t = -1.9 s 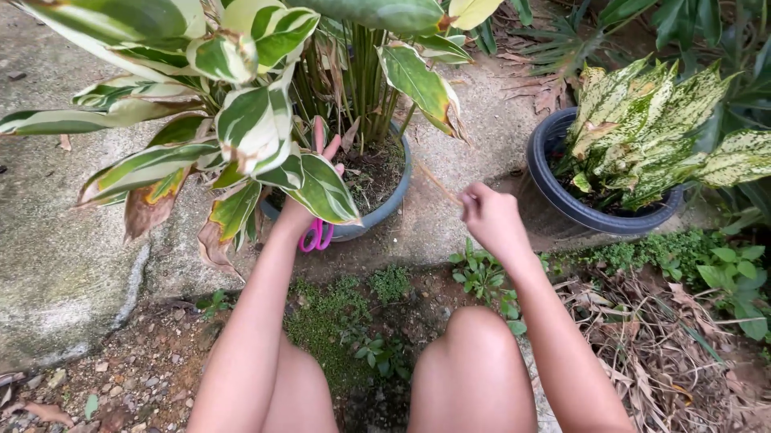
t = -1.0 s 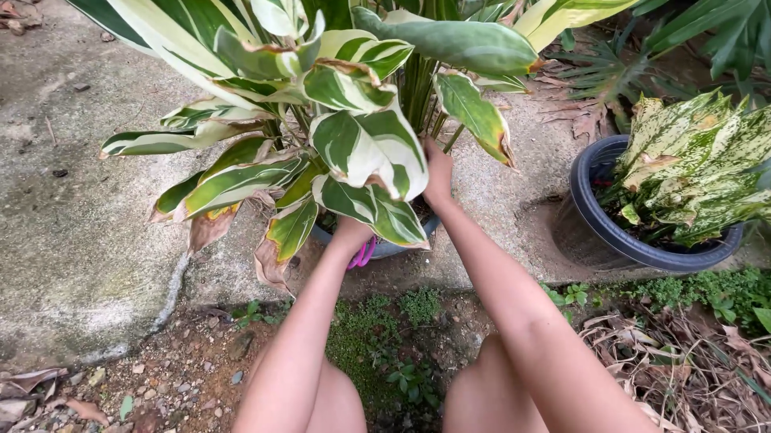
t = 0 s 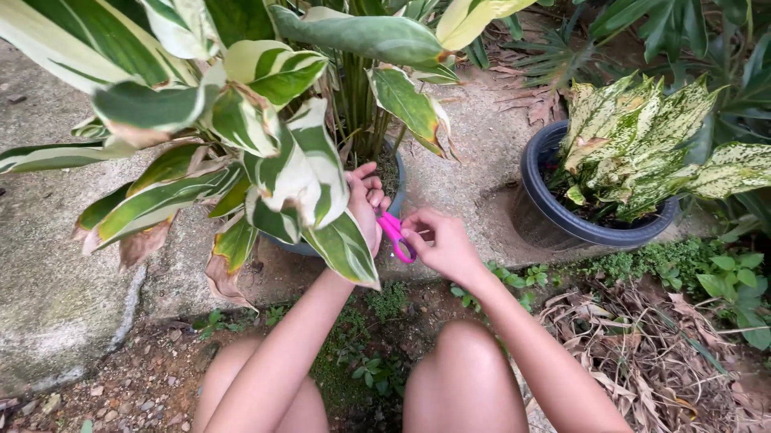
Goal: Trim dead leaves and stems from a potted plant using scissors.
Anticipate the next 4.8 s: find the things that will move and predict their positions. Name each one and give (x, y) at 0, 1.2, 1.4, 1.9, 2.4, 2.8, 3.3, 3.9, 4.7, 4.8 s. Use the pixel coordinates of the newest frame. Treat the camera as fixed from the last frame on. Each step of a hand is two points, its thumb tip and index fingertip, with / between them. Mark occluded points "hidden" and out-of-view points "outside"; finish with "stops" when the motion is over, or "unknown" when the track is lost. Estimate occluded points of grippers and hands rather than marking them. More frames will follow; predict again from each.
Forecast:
pink-handled scissors: (390, 230) (381, 161) (438, 190) (516, 213) (383, 149) (396, 160) (394, 168) (399, 171) (423, 166) (434, 161)
short dry stem piece: hidden hidden hidden hidden hidden hidden hidden hidden (402, 202) (398, 221)
left hand: (351, 174)/(376, 168) (357, 129)/(351, 132) (398, 160)/(394, 172) (533, 241)/(548, 240) (340, 121)/(342, 113) (345, 127)/(332, 123) (321, 110)/(326, 111) (360, 121)/(357, 119) (396, 193)/(397, 198) (386, 204)/(394, 211)
right hand: (403, 236)/(409, 226) (384, 184)/(401, 165) (437, 206)/(472, 204) (512, 246)/(533, 243) (374, 174)/(410, 163) (386, 181)/(406, 186) (384, 188)/(408, 191) (387, 189)/(413, 195) (418, 186)/(435, 193) (425, 185)/(445, 188)

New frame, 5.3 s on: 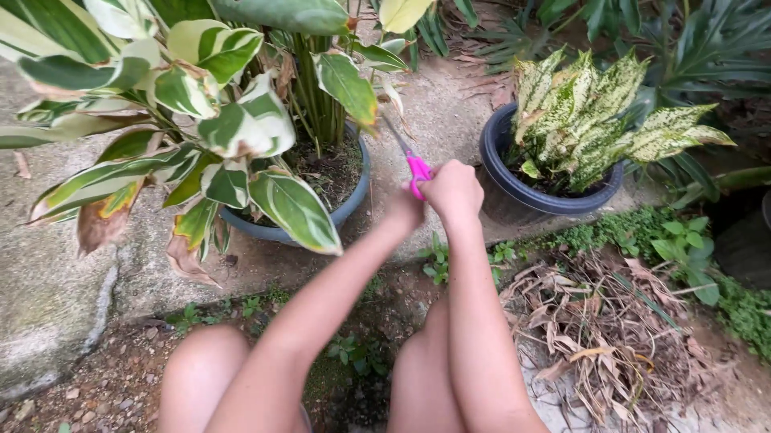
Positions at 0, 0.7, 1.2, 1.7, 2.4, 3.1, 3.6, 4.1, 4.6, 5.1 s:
pink-handled scissors: (413, 161) (393, 176) (394, 177) (396, 186) (397, 181) (389, 180) (398, 173) (401, 139) (416, 132) (421, 151)
left hand: (423, 200)/(431, 194) (319, 126)/(320, 128) (328, 91)/(327, 87) (348, 135)/(348, 126) (339, 166)/(342, 163) (510, 226)/(541, 189) (370, 117)/(363, 115) (351, 118)/(352, 106) (361, 125)/(361, 120) (346, 112)/(358, 110)
right hand: (407, 185)/(429, 181) (395, 196)/(411, 195) (386, 199)/(416, 203) (387, 206)/(418, 210) (387, 202)/(416, 210) (385, 200)/(410, 205) (383, 193)/(414, 204) (370, 133)/(373, 139) (388, 142)/(401, 148) (404, 168)/(413, 173)

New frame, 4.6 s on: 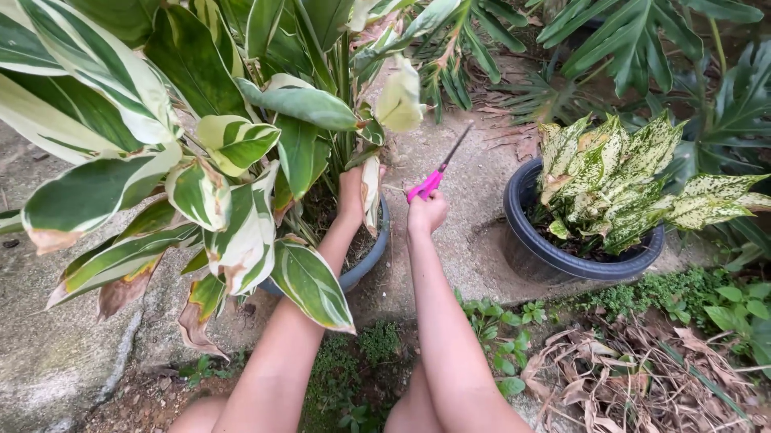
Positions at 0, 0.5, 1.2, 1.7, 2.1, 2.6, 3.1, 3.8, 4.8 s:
pink-handled scissors: (435, 178) (440, 196) (427, 228) (415, 229) (411, 224) (422, 238) (462, 230) (377, 233) (373, 224)
thin pale dry stalk: (393, 188) (398, 203) (390, 201) (435, 226) (473, 249) (524, 278) hidden hidden hidden
left hand: (381, 170)/(380, 166) (366, 159)/(378, 157) (406, 211)/(405, 203) (400, 206)/(410, 208) (399, 207)/(409, 204) (529, 274)/(526, 271) (517, 298)/(521, 285) (334, 180)/(333, 147) (364, 330)/(371, 323)
right hand: (407, 187)/(420, 193) (422, 213)/(432, 218) (413, 209)/(423, 239) (406, 206)/(414, 241) (400, 206)/(408, 234) (407, 237)/(425, 255) (445, 238)/(466, 253) (370, 243)/(390, 256) (352, 228)/(369, 250)

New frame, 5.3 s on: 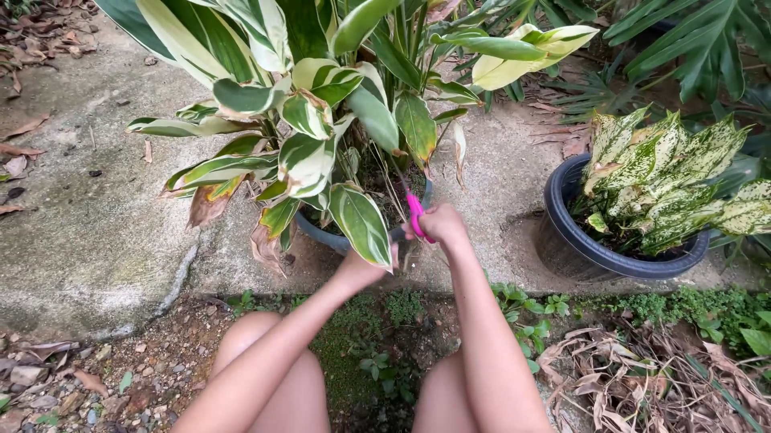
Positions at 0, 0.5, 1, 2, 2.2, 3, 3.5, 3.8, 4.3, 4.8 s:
pink-handled scissors: (412, 202) (441, 217) (432, 194) (446, 186) (447, 186) (691, 278) (567, 278) (438, 196) (419, 204) (428, 219)
long dry stem with withered brown leaf: (393, 202) (416, 271) (418, 274) (422, 280) (399, 265) (627, 244) hidden hidden hidden hidden
left hand: (397, 243)/(398, 244) (421, 273)/(427, 288) (394, 138)/(382, 131) (419, 253)/(411, 254) (419, 219)/(420, 217) (581, 268)/(572, 272) (537, 222)/(531, 214) (388, 118)/(381, 112) (353, 85)/(362, 84) (413, 170)/(412, 166)
right hand: (403, 224)/(413, 228) (428, 237)/(441, 238) (421, 208)/(438, 220) (432, 199)/(445, 215) (430, 198)/(443, 217) (677, 310)/(707, 324) (556, 304)/(597, 315) (427, 220)/(457, 227) (408, 219)/(432, 233) (418, 224)/(435, 232)

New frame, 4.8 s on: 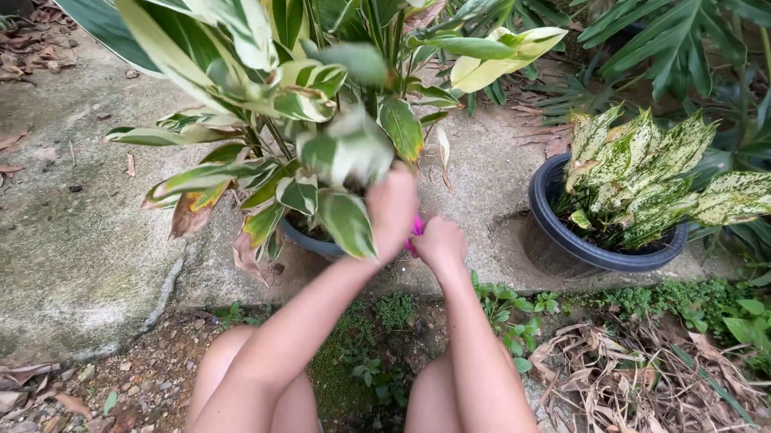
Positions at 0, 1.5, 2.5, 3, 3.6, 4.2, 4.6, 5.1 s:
pink-handled scissors: (416, 229) (402, 222) (414, 239) (396, 272) (369, 269) (349, 262) (381, 272) (373, 268)
left hand: (398, 180)/(397, 177) (338, 117)/(308, 101) (406, 238)/(412, 228) (295, 217)/(268, 209) (294, 231)/(297, 217) (303, 232)/(303, 226) (340, 267)/(332, 283) (342, 171)/(310, 157)
right hand: (406, 234)/(423, 241) (391, 239)/(416, 257) (411, 245)/(426, 251) (382, 279)/(411, 283) (367, 277)/(387, 292) (338, 261)/(356, 279) (374, 285)/(395, 293) (368, 286)/(402, 292)

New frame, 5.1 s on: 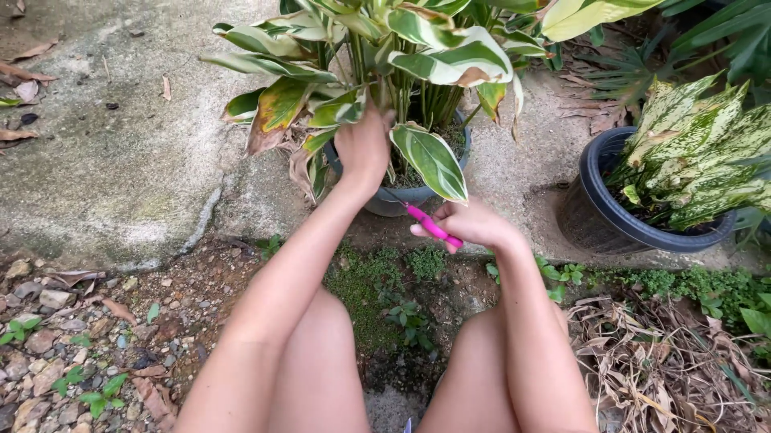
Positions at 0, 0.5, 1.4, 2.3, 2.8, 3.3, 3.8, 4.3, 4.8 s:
pink-handled scissors: (418, 215) (445, 223) (417, 190) (407, 173) (396, 182) (392, 178) (394, 178) (426, 176) (399, 195)
left hand: (393, 116)/(362, 98) (336, 189)/(342, 199) (448, 235)/(432, 245) (318, 123)/(318, 125) (321, 129)/(317, 129) (321, 139)/(321, 134) (307, 127)/(317, 128) (374, 110)/(370, 99) (352, 133)/(362, 123)
right hand: (412, 232)/(443, 242) (417, 203)/(434, 222) (417, 193)/(417, 200) (410, 161)/(413, 195) (395, 169)/(405, 205) (394, 175)/(401, 198) (396, 189)/(403, 199) (431, 165)/(427, 203) (396, 183)/(396, 219)

